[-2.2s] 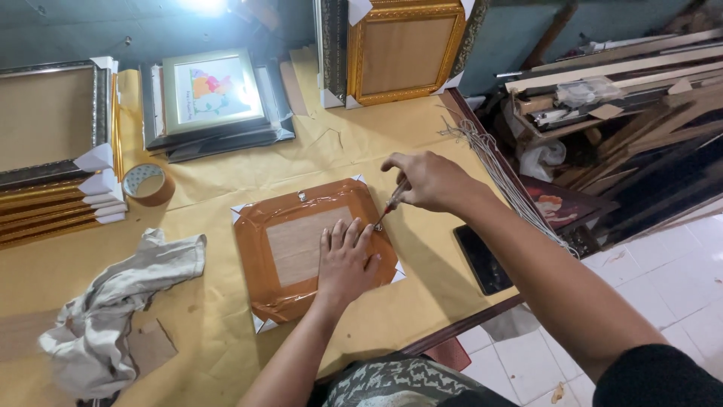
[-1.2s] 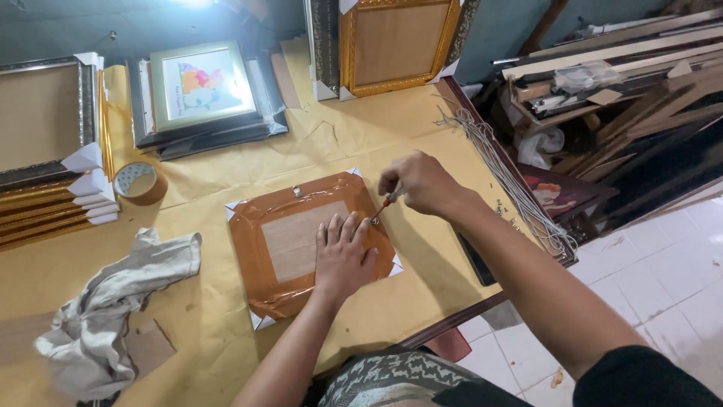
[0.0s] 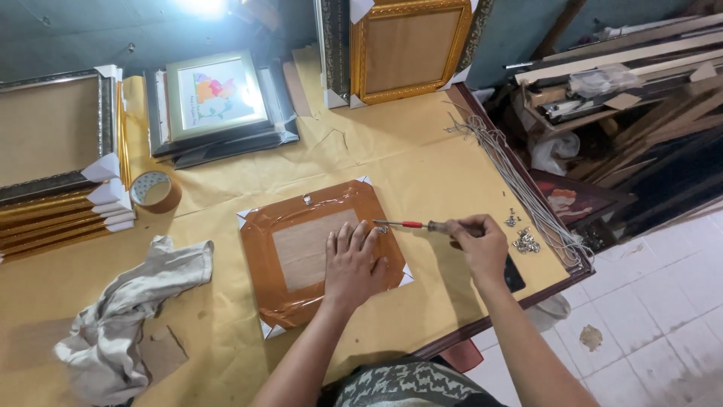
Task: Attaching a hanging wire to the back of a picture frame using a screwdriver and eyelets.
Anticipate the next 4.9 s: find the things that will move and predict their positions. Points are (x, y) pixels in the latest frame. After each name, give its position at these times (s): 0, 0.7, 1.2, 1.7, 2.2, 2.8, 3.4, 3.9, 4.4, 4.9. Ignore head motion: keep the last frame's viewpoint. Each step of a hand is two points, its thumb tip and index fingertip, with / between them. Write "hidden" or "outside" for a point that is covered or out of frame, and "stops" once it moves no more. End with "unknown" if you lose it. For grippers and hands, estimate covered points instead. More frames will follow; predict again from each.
red-collared screwdriver: (420, 225) (407, 216) (433, 224) (436, 235) (420, 214) (428, 229) stops
small metal ring hanger: (382, 228) (382, 228) (382, 228) (382, 228) (382, 228) (380, 228) (384, 227) (383, 226) (384, 227) (465, 233)
left hand: (384, 263)/(377, 231) (387, 262)/(380, 231) (386, 262)/(379, 231) (385, 263)/(379, 232) (385, 261)/(378, 231) (387, 263)/(372, 229) (387, 263)/(380, 227) (388, 257)/(385, 231) (385, 235)/(385, 230) (466, 240)/(467, 234)
right hand: (446, 223)/(460, 223) (411, 246)/(413, 228) (420, 245)/(427, 225) (436, 226)/(424, 216) (419, 220)/(422, 218) (379, 227)/(385, 230) (391, 226)/(391, 218) (533, 245)/(529, 236) (532, 223)/(526, 214) (572, 207)/(567, 204)

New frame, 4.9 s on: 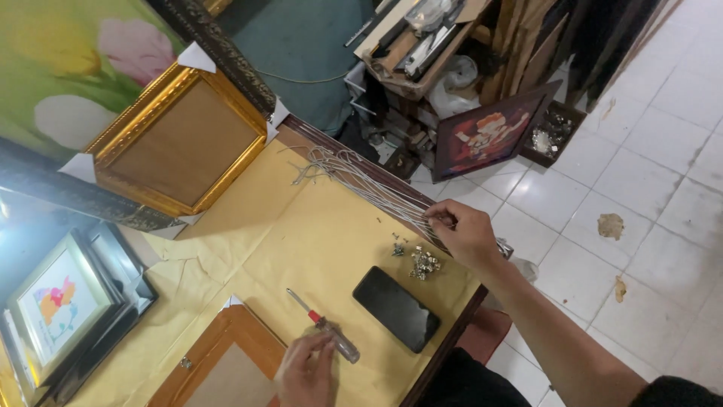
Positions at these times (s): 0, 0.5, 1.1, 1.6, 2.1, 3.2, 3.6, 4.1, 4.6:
brown taped picture frame: (226, 382) (226, 382) (226, 382) (238, 406) outside (234, 382) stops
red-collared screwdriver: (321, 323) (321, 323) (321, 323) (309, 326) (287, 329) (413, 247) (431, 226) (382, 267) (410, 237)
black smartphone: (395, 309) (395, 309) (395, 309) (395, 309) (395, 309) (384, 325) (376, 322) (359, 342) (359, 342)
small metal ring hanger: (329, 332) (420, 248) hidden hidden hidden hidden hidden hidden hidden
left hand: (332, 342)/(330, 335) (420, 265)/(420, 247) (332, 354)/(325, 337) outside outside (401, 344)/(391, 306) (415, 335)/(390, 297) (399, 344)/(379, 307) (383, 344)/(370, 316)
right hand: (432, 221)/(428, 218) (466, 252)/(458, 241) (387, 272)/(384, 271) (308, 377)/(305, 331) (288, 370)/(292, 358) (415, 270)/(423, 261) (427, 249)/(441, 247) (391, 284)/(396, 272) (415, 259)/(423, 247)

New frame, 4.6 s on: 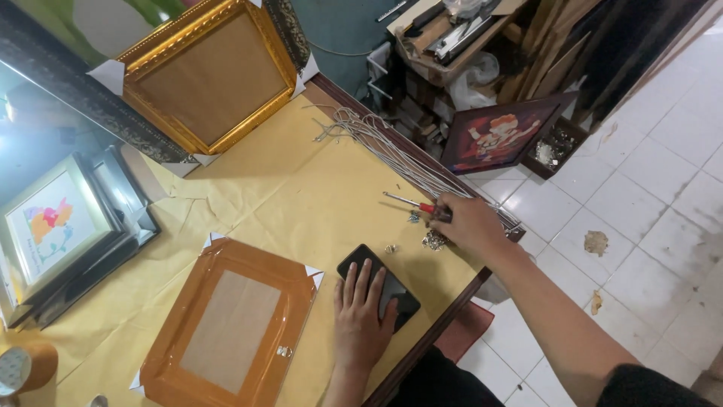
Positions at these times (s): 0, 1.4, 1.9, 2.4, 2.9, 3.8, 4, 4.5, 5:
brown taped picture frame: (230, 329) (230, 329) (230, 329) (230, 329) (230, 329) (230, 329) (223, 334) (207, 342) (194, 349)
red-collared screwdriver: (426, 208) (378, 242) (443, 200) (443, 211) (445, 209) (433, 177) (420, 206) (228, 351) outside
left hand: (394, 299)/(384, 271) (393, 301)/(386, 271) (393, 301)/(385, 271) (420, 259)/(419, 235) (431, 237)/(432, 226) (396, 224)/(385, 200) (317, 284)/(290, 260) (269, 389)/(222, 338) (262, 390)/(220, 334)
right hand: (432, 225)/(442, 216) (384, 256)/(396, 245) (448, 214)/(452, 212) (454, 231)/(452, 218) (459, 228)/(452, 218) (422, 215)/(428, 200) (409, 237)/(415, 231) (262, 371)/(251, 333) outside/(194, 377)

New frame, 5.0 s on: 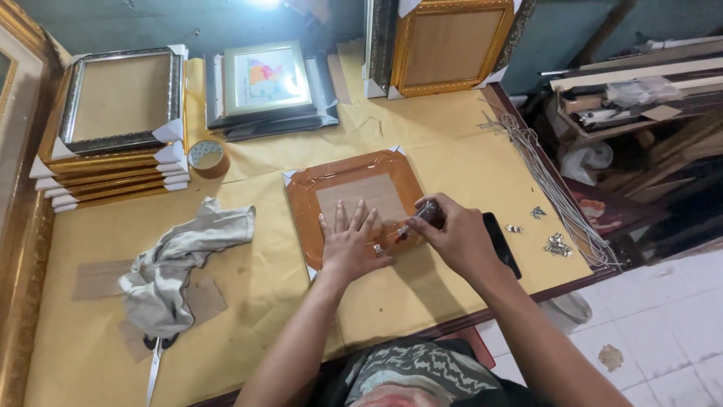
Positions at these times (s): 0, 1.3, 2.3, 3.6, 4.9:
red-collared screwdriver: (407, 230) (403, 237) (395, 234) (390, 236) (399, 225)
left hand: (391, 265)/(375, 212) (367, 271)/(381, 258) (368, 271)/(380, 260) (371, 271)/(381, 259) (376, 281)/(380, 259)
right hand: (412, 222)/(417, 207) (396, 237)/(431, 230) (388, 217)/(411, 216) (412, 234)/(403, 233) (393, 198)/(423, 196)

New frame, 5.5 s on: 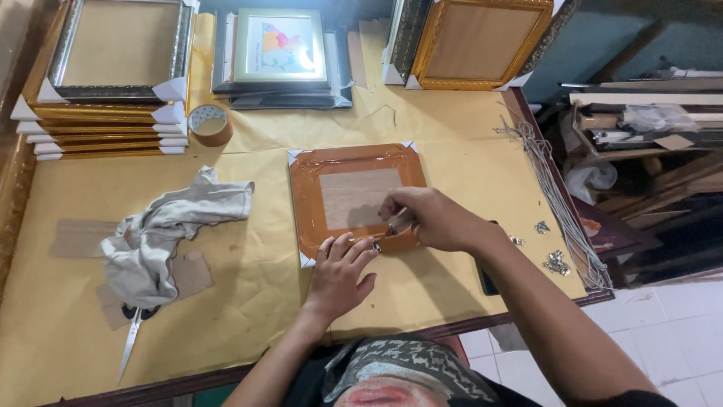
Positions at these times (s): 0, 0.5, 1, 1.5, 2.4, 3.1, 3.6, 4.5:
right hand: (418, 230)/(392, 221) (400, 211)/(396, 187) (396, 249)/(385, 189) (414, 226)/(405, 219) (408, 206)/(428, 218) (370, 227)/(384, 200) (413, 230)/(407, 236) (413, 221)/(398, 234)

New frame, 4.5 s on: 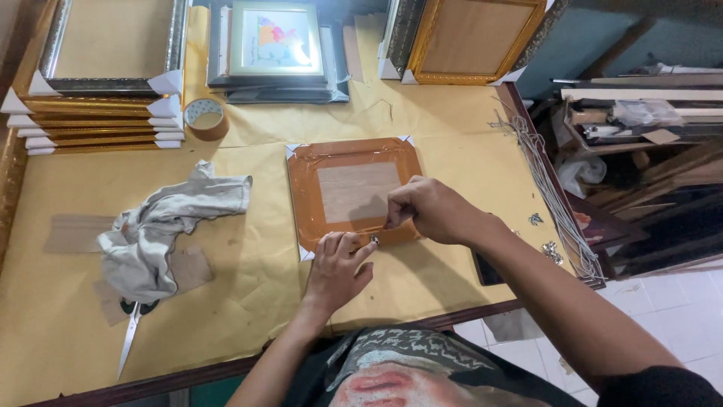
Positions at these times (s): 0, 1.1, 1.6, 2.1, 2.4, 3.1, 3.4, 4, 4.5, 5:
right hand: (413, 212)/(399, 225) (395, 216)/(419, 201) (406, 221)/(400, 229) (394, 196)/(403, 194) (403, 223)/(395, 202) (403, 215)/(408, 207) (425, 230)/(402, 221) (404, 228)/(394, 204) (401, 206)/(408, 202) (415, 219)/(406, 226)

